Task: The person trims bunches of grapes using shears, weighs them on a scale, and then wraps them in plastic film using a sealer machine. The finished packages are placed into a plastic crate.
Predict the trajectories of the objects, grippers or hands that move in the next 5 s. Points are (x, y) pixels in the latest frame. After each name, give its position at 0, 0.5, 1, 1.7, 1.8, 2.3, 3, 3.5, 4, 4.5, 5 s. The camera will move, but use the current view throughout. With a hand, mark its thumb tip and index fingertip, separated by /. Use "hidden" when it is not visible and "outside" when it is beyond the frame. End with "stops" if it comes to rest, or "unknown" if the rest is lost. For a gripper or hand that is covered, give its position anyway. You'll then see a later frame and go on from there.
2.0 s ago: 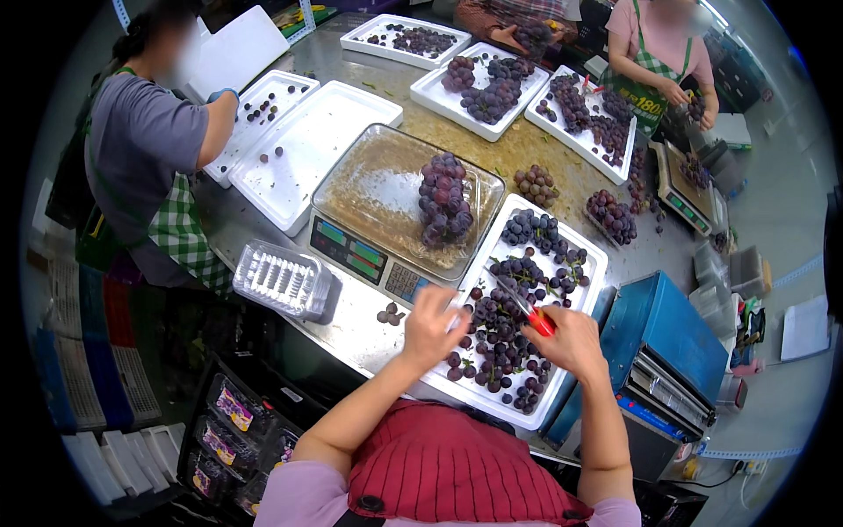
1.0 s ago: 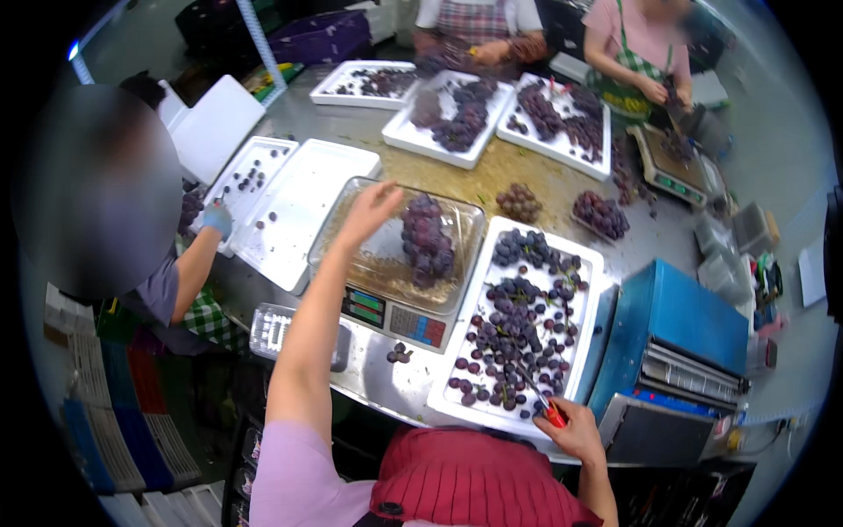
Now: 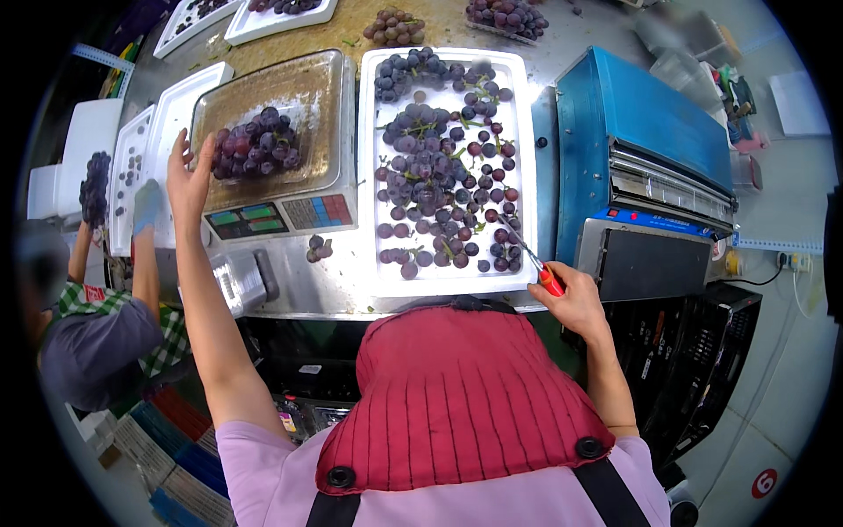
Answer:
red-handled shears: (543, 270) (528, 281) (525, 276) (496, 269) (497, 269) (527, 263) (520, 264) (480, 277) (485, 276) (508, 268) (468, 274)
small sprig of grapes: (452, 248) (452, 248) (452, 248) (444, 252) (444, 253) (445, 252) (413, 218) (412, 233) (418, 253) (384, 225) (395, 240)
left hand: (209, 138)/(194, 136) (382, 253)/(382, 247) (431, 252)/(440, 240) (432, 249)/(438, 245) (432, 249)/(438, 245) (421, 246)/(425, 229) (393, 229)/(392, 223) (395, 240)/(395, 232) (405, 243)/(408, 235) (366, 226)/(368, 219) (380, 237)/(381, 227)
right hand: (533, 288)/(544, 274) (526, 300)/(539, 284) (525, 296)/(537, 280) (512, 283)/(522, 269) (514, 282)/(521, 268) (533, 274)/(544, 269) (527, 277)/(536, 272) (475, 297)/(482, 284) (476, 289)/(488, 279) (502, 282)/(511, 271) (469, 297)/(481, 304)

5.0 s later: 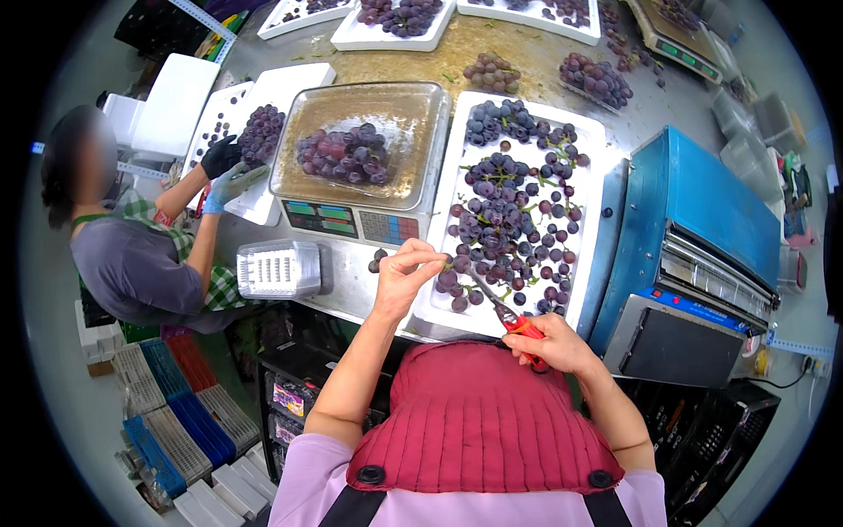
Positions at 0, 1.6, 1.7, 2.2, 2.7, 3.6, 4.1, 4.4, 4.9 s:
red-handled shears: (511, 320) (542, 329) (542, 329) (566, 334) stops
small sprig of grapes: (454, 273) (471, 263) (469, 264) (500, 300) (516, 309) (511, 315) hidden hidden hidden
left hand: (442, 267)/(444, 258) (454, 254)/(458, 253) (452, 253)/(458, 250) (514, 309)/(511, 297) (516, 320)/(517, 310) (509, 317)/(508, 312) (444, 277)/(443, 276) (452, 290)/(461, 280) (456, 277)/(456, 273)
right hand: (506, 341)/(515, 350) (532, 341)/(547, 342) (532, 342)/(547, 341) (560, 345)/(568, 347) (565, 344)/(574, 346) (558, 352)/(570, 350) (561, 350)/(571, 346) (554, 348)/(567, 343) (555, 345)/(567, 342)

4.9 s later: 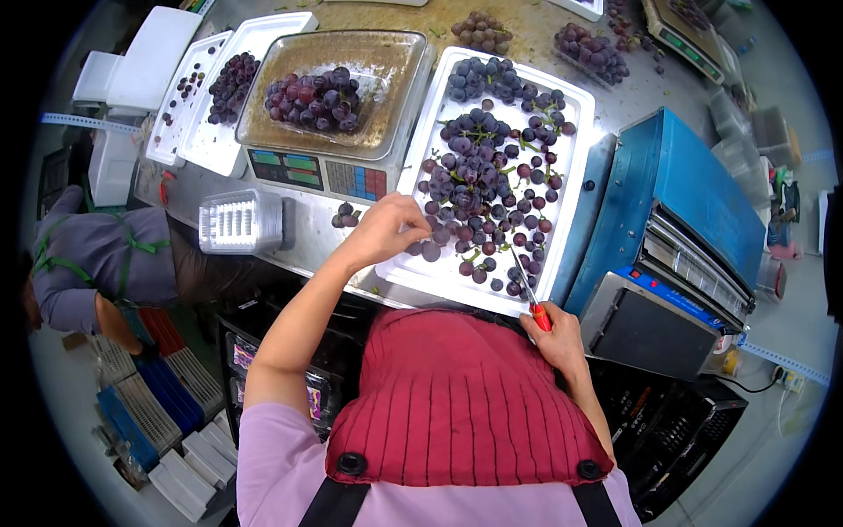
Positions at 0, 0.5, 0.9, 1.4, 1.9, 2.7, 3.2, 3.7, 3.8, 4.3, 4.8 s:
red-handled shears: (536, 308) (524, 302) (500, 295) (499, 294) (500, 286) (508, 283) stops
small sprig of grapes: (429, 242) (412, 212) (420, 214) (381, 166) (365, 112) (375, 160) (380, 164) (397, 89) (386, 88) (366, 88) hidden
left hand: (423, 236)/(423, 232) (396, 205)/(396, 202) (398, 209)/(401, 205) (359, 162)/(359, 156) (347, 111)/(347, 103) (354, 170)/(358, 158) (327, 168)/(327, 153) (310, 169)/(310, 160) (311, 172)/(311, 163) (306, 177)/(305, 171) (191, 163)/(196, 157)
right hand: (524, 317)/(538, 315) (512, 313)/(526, 306) (489, 308)/(504, 303) (487, 308)/(502, 301) (491, 301)/(505, 284) (416, 132)/(366, 158) (387, 139)/(365, 146) (381, 85)/(396, 77) (376, 89)/(392, 73) (387, 79)/(400, 66) (494, 79)/(481, 72)

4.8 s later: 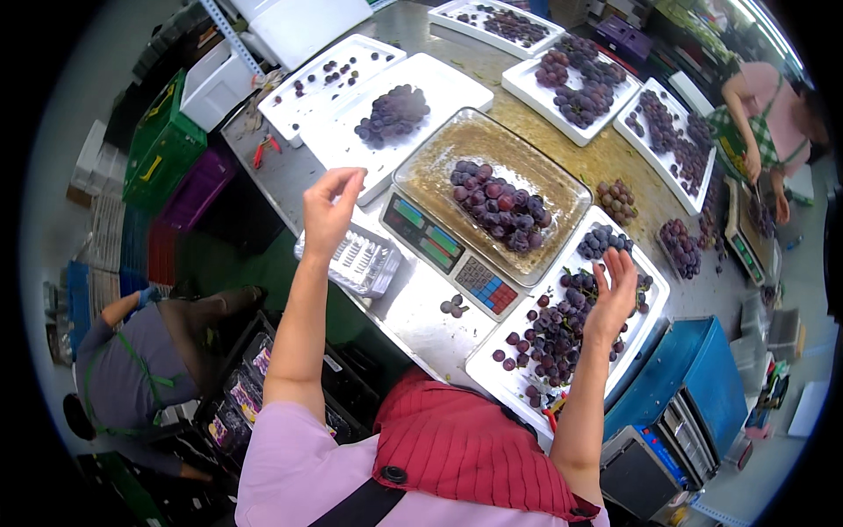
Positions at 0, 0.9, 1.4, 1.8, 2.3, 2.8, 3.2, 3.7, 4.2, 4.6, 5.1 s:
red-handled shears: (551, 414) (551, 414) (551, 414) (551, 414) (551, 414) (551, 414) (551, 414) (551, 414) (555, 412) (534, 390) (599, 443)
clear plastic punnet of grapes: (501, 206) (498, 208) (498, 210) (500, 211) (644, 290) (716, 388) (714, 394) (725, 406) stops
left hand: (359, 178)/(364, 175) (448, 180)/(457, 175) (448, 191)/(468, 182) (449, 189)/(469, 176) (596, 267)/(610, 251) (692, 379)/(699, 366) (692, 384)/(698, 373) (638, 387)/(631, 383) (510, 408)/(506, 405) (518, 405)/(513, 399) (613, 428)/(625, 427)
right hand: (634, 269)/(621, 252) (548, 241)/(547, 238) (546, 245)/(547, 246) (550, 246)/(550, 247) (677, 320)/(675, 321) (728, 403)/(727, 405) (725, 405)/(723, 407) (725, 449)/(726, 443) (571, 437)/(569, 427) (559, 401)/(557, 398) (618, 473)/(642, 452)

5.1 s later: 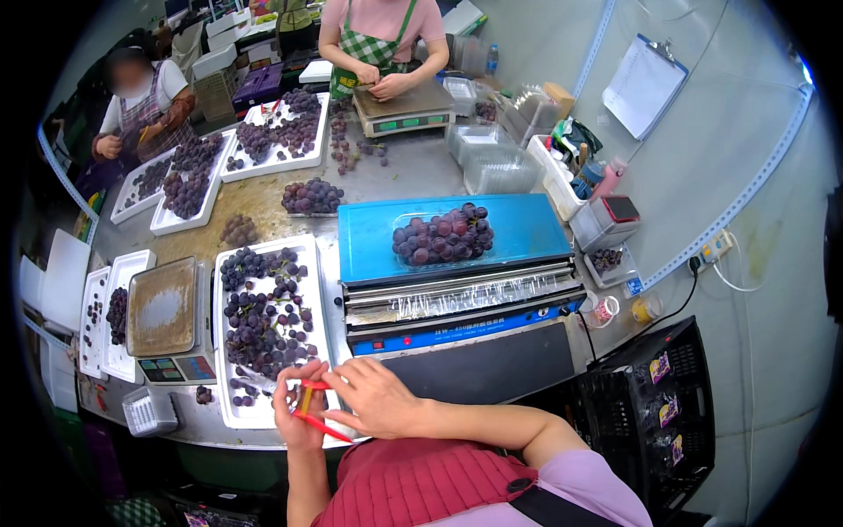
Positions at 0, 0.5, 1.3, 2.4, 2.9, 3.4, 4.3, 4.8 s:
red-handled shears: (306, 401) (491, 320) (500, 269) (501, 256) (502, 343) (457, 403) stops
clear plastic punnet of grapes: (443, 236) (443, 236) (453, 234) (454, 236) (444, 237) (444, 237) (460, 240) (463, 238)
left hand: (281, 382)/(297, 371) (438, 294)/(433, 280) (447, 243)/(448, 222) (450, 241)/(449, 224) (390, 208)/(394, 206) (366, 291)/(365, 288) (398, 222)/(395, 229) (384, 309)/(367, 316)
right hand: (334, 410)/(334, 375) (496, 347)/(492, 308) (522, 287)/(524, 278) (522, 275)/(530, 274) (529, 365)/(520, 322) (484, 417)/(465, 384) (514, 235)/(505, 243) (554, 280)/(566, 254)

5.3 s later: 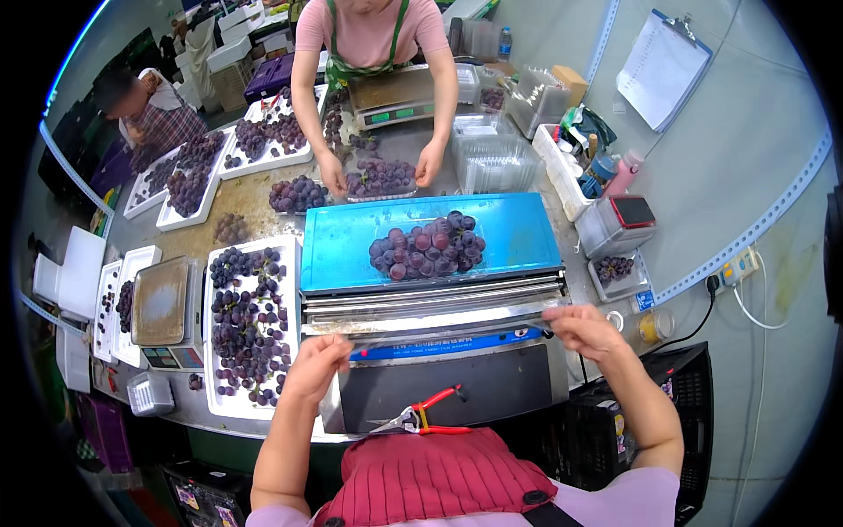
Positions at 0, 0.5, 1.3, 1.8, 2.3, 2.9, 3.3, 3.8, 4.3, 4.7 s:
clear plastic punnet of grapes: (427, 248) (427, 248) (424, 251) (423, 251) (422, 260) (434, 414) (426, 431) (422, 449) (380, 416) (326, 407)
sheet of clear plastic film: (445, 320) (397, 172) (422, 247) (421, 248) (421, 257) (433, 372) (424, 411) (419, 439) (376, 410) (325, 399)
left hand: (348, 344)/(341, 358) (208, 150)/(218, 154) (367, 255)/(371, 257) (362, 240)/(374, 268) (365, 251)/(377, 278) (367, 413)/(383, 414) (355, 405)/(379, 406) (364, 409)/(397, 383) (311, 402)/(363, 395) (252, 424)/(282, 388)
right hand: (553, 326)/(544, 318) (625, 130)/(603, 119) (483, 243)/(486, 250) (484, 241)/(487, 253) (489, 243)/(486, 259) (506, 403)/(507, 412) (508, 403)/(495, 419) (409, 411)/(394, 423) (436, 375)/(416, 386) (495, 175)/(498, 163)

